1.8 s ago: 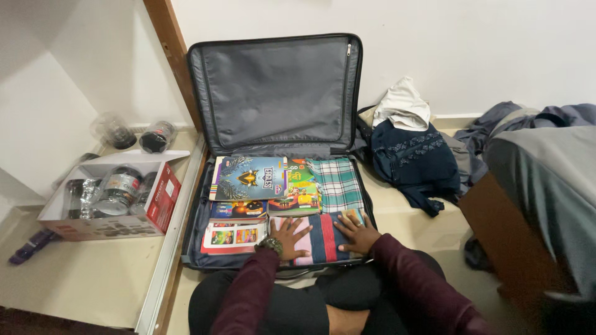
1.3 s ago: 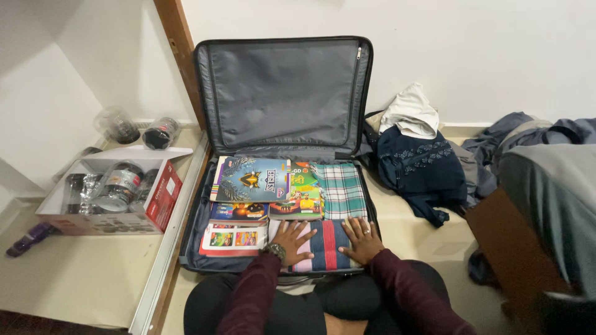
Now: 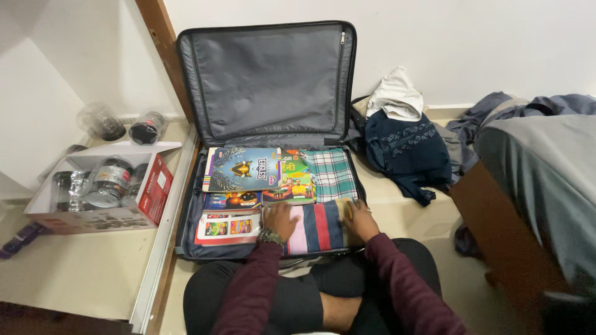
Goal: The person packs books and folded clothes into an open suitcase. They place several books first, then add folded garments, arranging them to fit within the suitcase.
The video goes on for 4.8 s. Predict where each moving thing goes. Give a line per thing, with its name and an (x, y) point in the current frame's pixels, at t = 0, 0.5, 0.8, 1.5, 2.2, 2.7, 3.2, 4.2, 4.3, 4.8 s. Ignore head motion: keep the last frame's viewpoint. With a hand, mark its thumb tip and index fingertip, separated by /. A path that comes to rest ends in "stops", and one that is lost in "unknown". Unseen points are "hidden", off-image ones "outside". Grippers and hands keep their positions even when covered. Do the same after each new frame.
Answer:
multicolored striped folded towel: (317, 227) (312, 225) (313, 222) (394, 173) (398, 197) (402, 205) stops
green and white plaid cloth: (332, 175) (332, 175) (332, 175) (332, 175) (332, 175) (345, 162) (401, 132) (319, 216) (307, 216) (291, 191)
left hand: (301, 218)/(291, 204) (291, 216)/(266, 208) (284, 209)/(275, 200) (369, 137)/(359, 116) (327, 227)/(333, 200) (339, 175)/(341, 166) (364, 98)/(369, 91) (253, 181)/(287, 159) (272, 191)/(303, 173) (276, 184)/(291, 171)
right hand: (339, 219)/(346, 201) (346, 222)/(359, 199) (344, 217)/(362, 202) (427, 201)/(436, 190) (402, 199)/(423, 185) (394, 200)/(402, 189) (389, 204)/(390, 179) (336, 215)/(326, 199) (320, 221)/(311, 209) (330, 213)/(320, 207)

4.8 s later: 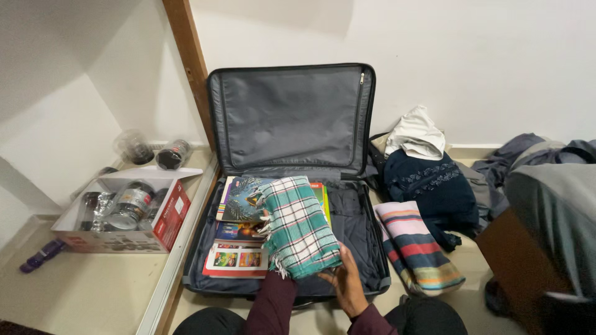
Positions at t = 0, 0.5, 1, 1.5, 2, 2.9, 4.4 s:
green and white plaid cloth: (299, 226) (317, 206) (350, 194) (358, 197) (351, 200) (350, 206) (348, 208)
left hand: (285, 218)/(301, 205) (300, 206)/(309, 196) (315, 184)/(319, 176) (332, 184)/(333, 186) (327, 191)/(325, 191) (350, 206)/(342, 191) (361, 205)/(354, 189)
right hand: (340, 250)/(329, 244) (344, 237)/(339, 230) (367, 226)/(364, 219) (368, 233)/(374, 220) (358, 235)/(358, 225) (351, 241)/(363, 227) (329, 269)/(334, 240)

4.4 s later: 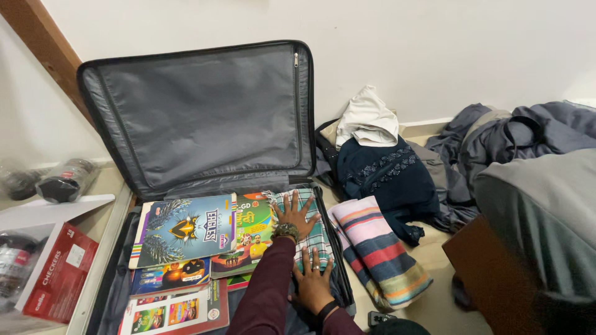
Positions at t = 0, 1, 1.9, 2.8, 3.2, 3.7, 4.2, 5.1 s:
multicolored striped folded towel: (379, 251) (379, 251) (373, 251) (376, 252) (393, 238) (375, 225) (302, 250) (279, 296)
left hand: (319, 215)/(311, 196) (332, 226)/(322, 203) (375, 237)/(363, 210) (370, 225)/(351, 214) (380, 207)/(369, 204) (347, 201)/(340, 188) (246, 254)/(214, 215) (239, 319)/(213, 275)
right hand: (289, 299)/(293, 261) (312, 278)/(317, 256) (401, 275)/(409, 254) (403, 279)/(419, 268) (418, 265)/(437, 257) (415, 258)/(413, 248) (361, 269)/(376, 235) (328, 286)/(336, 255)

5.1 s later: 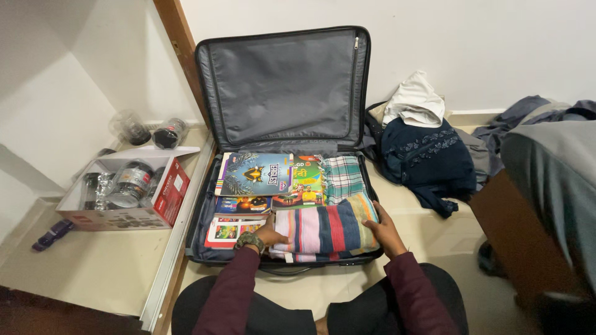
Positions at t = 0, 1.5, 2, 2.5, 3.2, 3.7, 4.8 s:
left hand: (290, 241)/(271, 210) (313, 238)/(305, 213) (325, 240)/(321, 216) (324, 237)/(320, 213) (315, 228)/(310, 207) (318, 228)/(315, 207) (317, 223)/(312, 201)
right hand: (364, 221)/(372, 202) (338, 237)/(346, 212) (333, 233)/(340, 207) (333, 235)/(340, 211) (332, 230)/(341, 207) (329, 226)/(339, 205) (334, 230)/(342, 208)

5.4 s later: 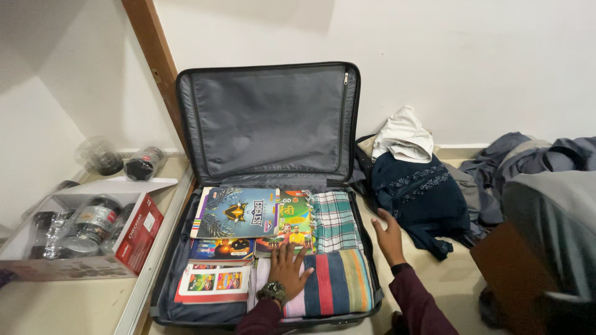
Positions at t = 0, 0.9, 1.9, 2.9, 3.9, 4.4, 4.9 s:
white folded garment: (403, 137) (403, 137) (403, 137) (387, 176) (384, 188) (312, 250) (289, 255)
pile of clothes with navy embroidered garment: (419, 195) (419, 186) (442, 218) (432, 226) stops
left hand: (312, 269)/(304, 246) (313, 269)/(305, 243) (313, 268)/(307, 242) (315, 267)/(308, 241) (317, 257)/(308, 248) (285, 239)/(277, 232) (254, 234)/(258, 231)
right hand: (373, 219)/(378, 210) (370, 168)/(369, 151) (405, 244)/(398, 223) (389, 180)/(389, 164) (403, 202)/(393, 200) (359, 240)/(348, 240) (317, 265)/(319, 243)

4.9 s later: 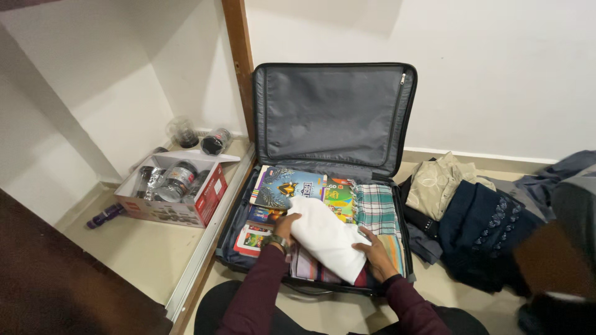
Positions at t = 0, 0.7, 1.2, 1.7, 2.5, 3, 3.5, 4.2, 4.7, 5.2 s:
white folded garment: (328, 237) (272, 248) (273, 247) (271, 248) (273, 248) (270, 248) (272, 249) (267, 246) (272, 251) (274, 249)
left hand: (301, 210)/(304, 210) (243, 240)/(228, 218) (263, 243)/(261, 222) (258, 249)/(257, 225) (258, 245)/(255, 220) (239, 233)/(235, 233) (255, 231)/(239, 218) (304, 257)/(289, 233) (239, 233)/(229, 230) (251, 228)/(240, 221)
right hand: (354, 246)/(358, 229) (294, 242)/(296, 225) (285, 261)/(283, 237) (284, 261)/(283, 237) (326, 269)/(323, 245) (296, 271)/(293, 245) (293, 272)/(295, 248) (354, 265)/(358, 241) (323, 260)/(328, 238) (297, 242)/(306, 239)

